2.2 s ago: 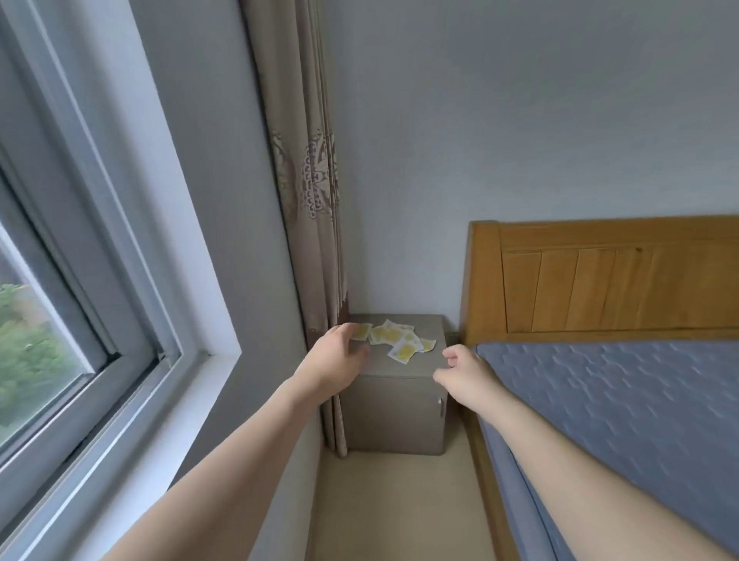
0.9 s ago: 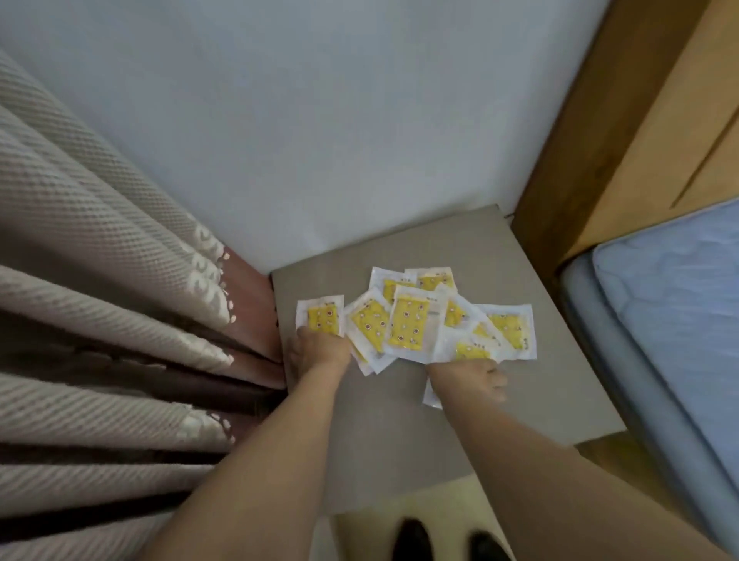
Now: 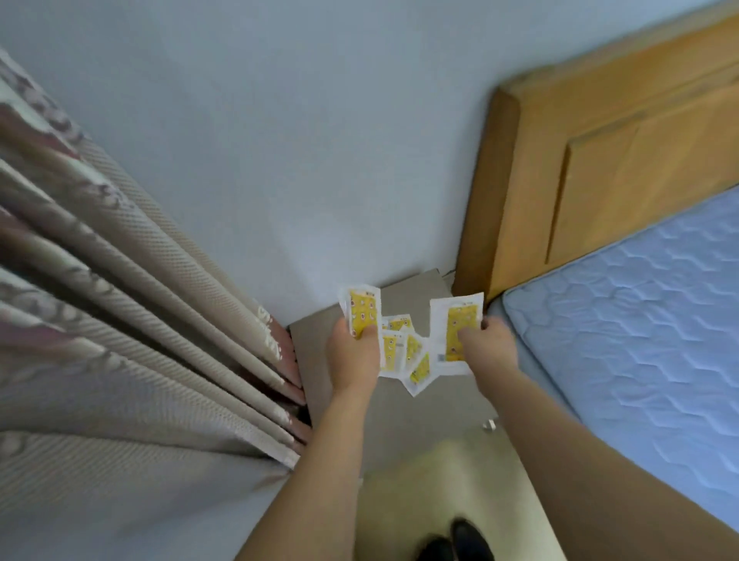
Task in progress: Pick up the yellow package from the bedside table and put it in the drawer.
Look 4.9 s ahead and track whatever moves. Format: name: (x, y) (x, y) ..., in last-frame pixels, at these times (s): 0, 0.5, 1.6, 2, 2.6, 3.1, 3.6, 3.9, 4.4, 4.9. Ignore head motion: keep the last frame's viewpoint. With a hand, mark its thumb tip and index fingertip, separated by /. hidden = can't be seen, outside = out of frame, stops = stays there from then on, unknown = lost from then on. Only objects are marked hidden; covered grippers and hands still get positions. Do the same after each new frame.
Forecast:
yellow package with white border: (364, 320) outside hidden hidden hidden hidden hidden hidden hidden hidden
yellow package with white border: (458, 332) outside hidden hidden hidden hidden hidden hidden hidden hidden
left hand: (368, 329)/(371, 324) outside unknown
right hand: (470, 336)/(468, 335) outside unknown

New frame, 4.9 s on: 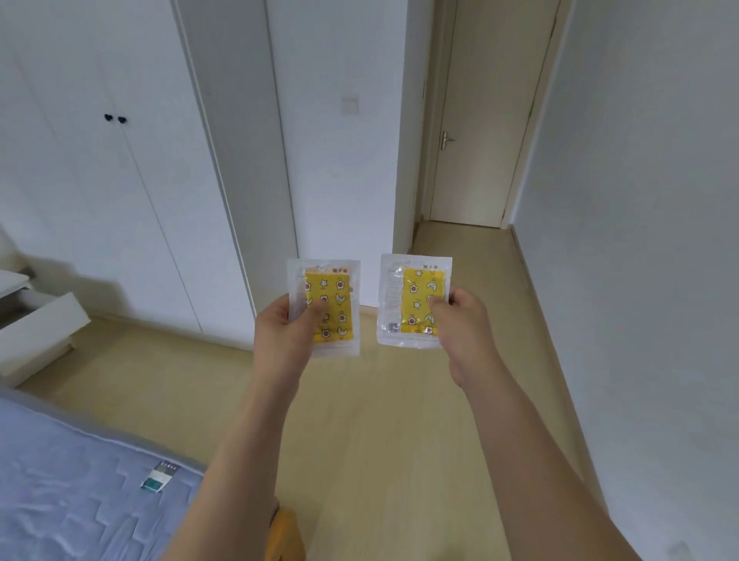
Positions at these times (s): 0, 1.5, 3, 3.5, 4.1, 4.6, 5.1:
yellow package with white border: (327, 307) (39, 166) (3, 335) (1, 338) (1, 338) hidden hidden
yellow package with white border: (417, 301) (72, 174) (27, 335) (22, 333) (22, 333) hidden hidden
left hand: (323, 304)/(327, 300) (29, 173)/(31, 172) outside outside outside outside (110, 219)/(107, 217)
right hand: (432, 302)/(422, 303) (80, 173)/(74, 173) (29, 326)/(27, 329) (8, 308)/(8, 312) outside outside (64, 235)/(48, 242)

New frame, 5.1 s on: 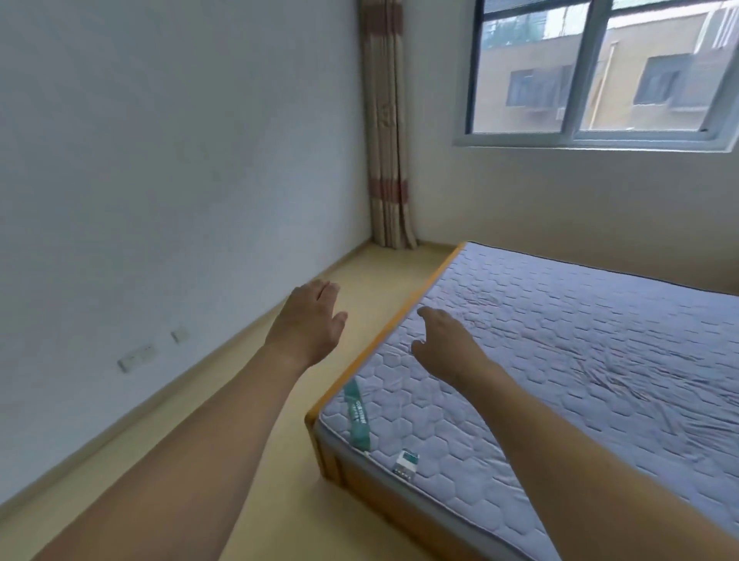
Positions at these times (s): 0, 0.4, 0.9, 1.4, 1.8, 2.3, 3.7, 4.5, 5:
left hand: (342, 313)/(332, 286) (181, 288)/(174, 271) (143, 218)/(138, 206) (132, 181)/(129, 173) (187, 166)/(187, 159) (259, 141)/(260, 136) (408, 120)/(411, 115) (500, 121)/(507, 117) (570, 118)/(579, 114)
right hand: (419, 342)/(420, 320) (258, 302)/(259, 285) (198, 230)/(200, 218) (177, 193)/(180, 183) (217, 180)/(222, 172) (284, 154)/(289, 149) (418, 127)/(425, 123) (505, 128)/(514, 126) (570, 125)/(581, 123)

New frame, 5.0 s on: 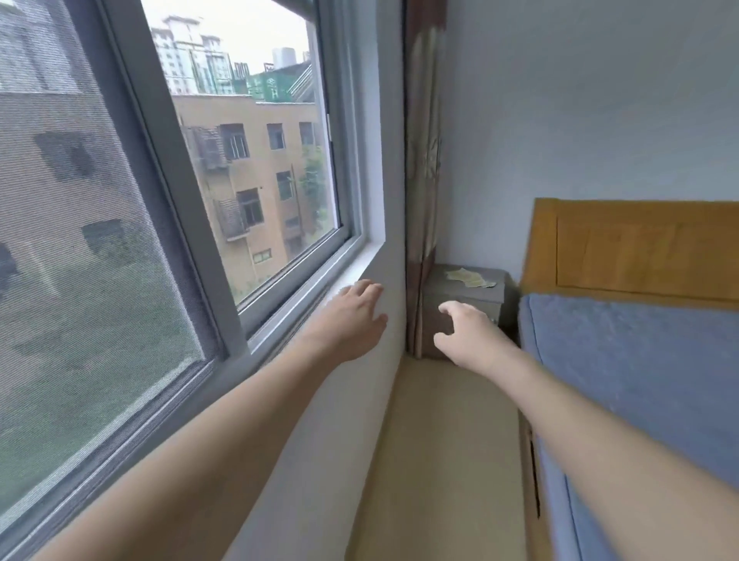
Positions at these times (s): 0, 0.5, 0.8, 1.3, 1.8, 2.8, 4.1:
yellow package with white border: hidden hidden hidden (465, 274) (465, 274) (465, 276) (564, 212)
yellow package with white border: hidden hidden hidden (475, 282) (475, 282) (473, 283) (582, 226)
left hand: (384, 312)/(380, 285) (420, 239)/(423, 235) (443, 229)/(443, 226) (456, 221)/(453, 222) (460, 253)/(456, 255) (463, 279)/(458, 276) (558, 214)/(562, 212)
right hand: (440, 333)/(441, 307) (453, 250)/(460, 240) (476, 239)/(483, 233) (487, 222)/(492, 220) (479, 249)/(479, 250) (478, 277)/(476, 276) (581, 228)/(575, 223)

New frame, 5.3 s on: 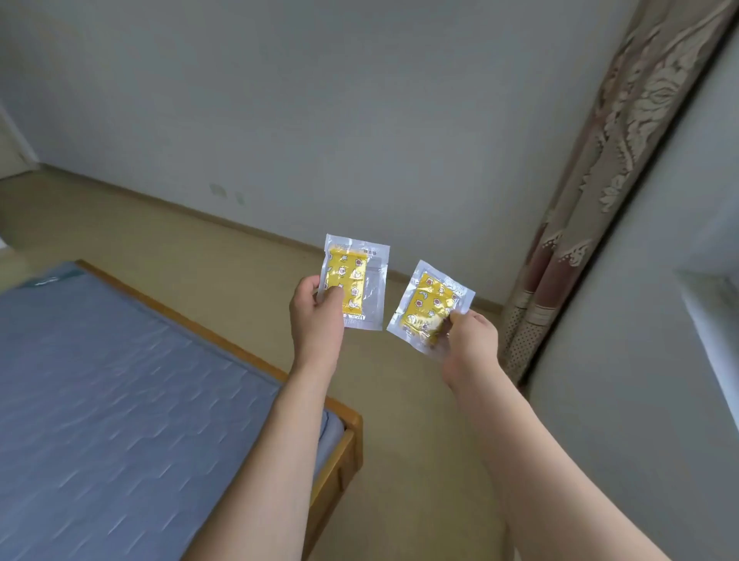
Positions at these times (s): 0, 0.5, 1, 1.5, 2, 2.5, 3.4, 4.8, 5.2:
yellow package with white border: (352, 282) (454, 165) (352, 132) (252, 119) (181, 98) (140, 93) (3, 77) outside outside
yellow package with white border: (430, 309) (491, 203) (378, 155) (283, 131) (213, 110) (168, 102) (32, 88) outside outside
left hand: (337, 293)/(340, 285) (446, 168)/(447, 163) (347, 134)/(349, 129) (248, 120)/(248, 116) (178, 97)/(177, 96) (136, 92)/(136, 90) (2, 79)/(3, 77) outside outside
right hand: (447, 321)/(441, 309) (507, 199)/(510, 197) (388, 148)/(388, 147) (291, 123)/(289, 123) (219, 103)/(217, 105) (173, 94)/(171, 95) (36, 83)/(35, 82) outside outside

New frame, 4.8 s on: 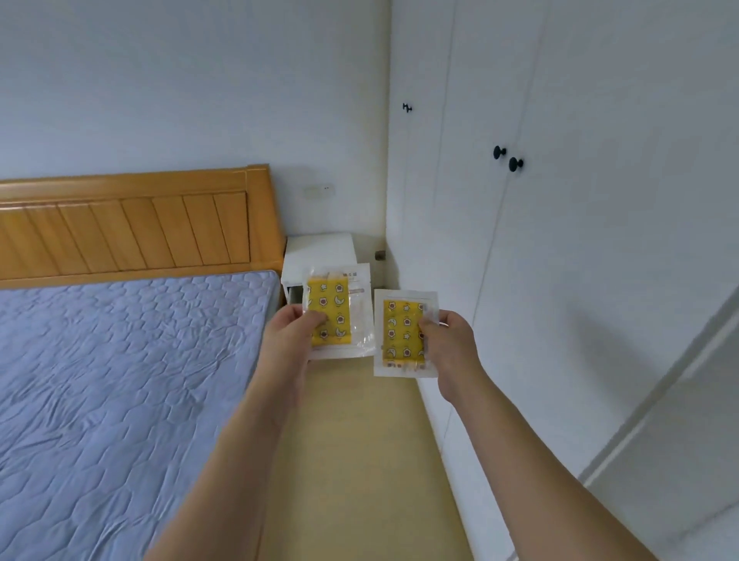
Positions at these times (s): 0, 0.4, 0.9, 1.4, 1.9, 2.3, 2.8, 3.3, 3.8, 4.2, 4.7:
yellow package with white border: (336, 311) (293, 232) (308, 212) (316, 283) (331, 316) (330, 310) (330, 310) hidden hidden hidden hidden
yellow package with white border: (405, 333) (348, 249) (346, 228) (339, 289) (348, 318) (347, 320) (347, 320) hidden hidden hidden hidden
left hand: (323, 315)/(323, 310) (286, 237)/(286, 235) (303, 217)/(303, 214) (312, 285)/(312, 283) (327, 317)/(328, 317) (314, 269)/(314, 273) (278, 220)/(274, 218) (168, 266)/(146, 265) outside unknown
right hand: (427, 316)/(423, 311) (356, 234)/(355, 233) (352, 218)/(349, 213) (342, 279)/(340, 272) (348, 312)/(353, 302) (334, 267)/(334, 265) (297, 217)/(294, 211) (195, 247)/(179, 243) outside unknown

